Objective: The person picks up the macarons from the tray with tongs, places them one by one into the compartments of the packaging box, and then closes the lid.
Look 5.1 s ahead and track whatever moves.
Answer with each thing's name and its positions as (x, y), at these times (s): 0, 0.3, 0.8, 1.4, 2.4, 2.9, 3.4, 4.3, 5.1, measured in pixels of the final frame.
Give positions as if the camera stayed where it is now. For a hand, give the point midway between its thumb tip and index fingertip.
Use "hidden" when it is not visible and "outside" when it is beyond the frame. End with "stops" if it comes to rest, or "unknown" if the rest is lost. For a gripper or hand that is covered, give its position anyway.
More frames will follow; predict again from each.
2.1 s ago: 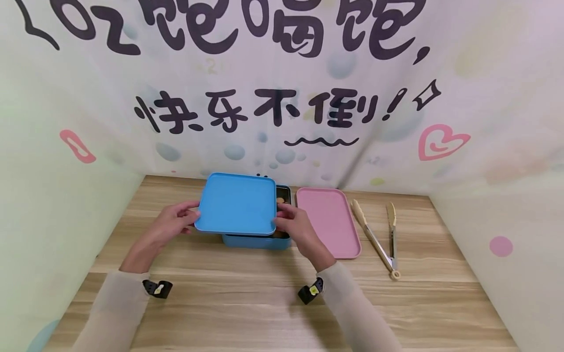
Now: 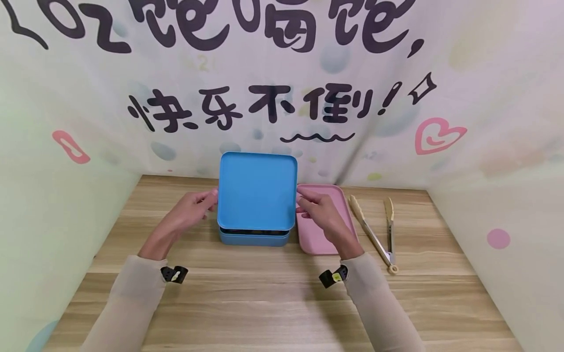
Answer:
blue square box lid: (257, 192) (259, 183) (259, 185) (256, 188) (255, 195) (255, 197) (255, 201) (256, 207) (255, 208)
left hand: (220, 194) (215, 181) (217, 180) (225, 190) (230, 197) (230, 201) (230, 204) (225, 209) (224, 210)
right hand: (296, 193) (298, 186) (300, 184) (292, 191) (284, 200) (284, 204) (285, 207) (285, 217) (284, 214)

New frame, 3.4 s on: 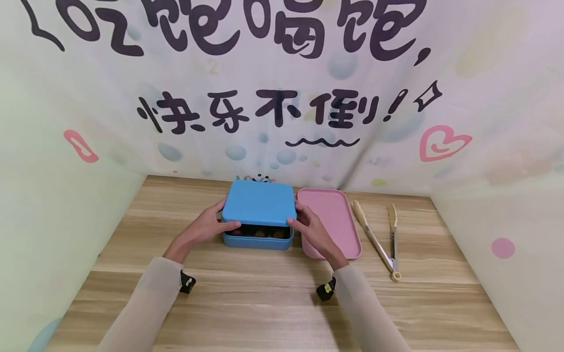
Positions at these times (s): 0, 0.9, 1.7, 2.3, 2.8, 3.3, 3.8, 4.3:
left hand: (234, 206) (230, 211) (228, 212) (230, 203) (232, 194) (227, 202) stops
right hand: (289, 210) (289, 220) (288, 217) (290, 210) (286, 194) (284, 206) stops

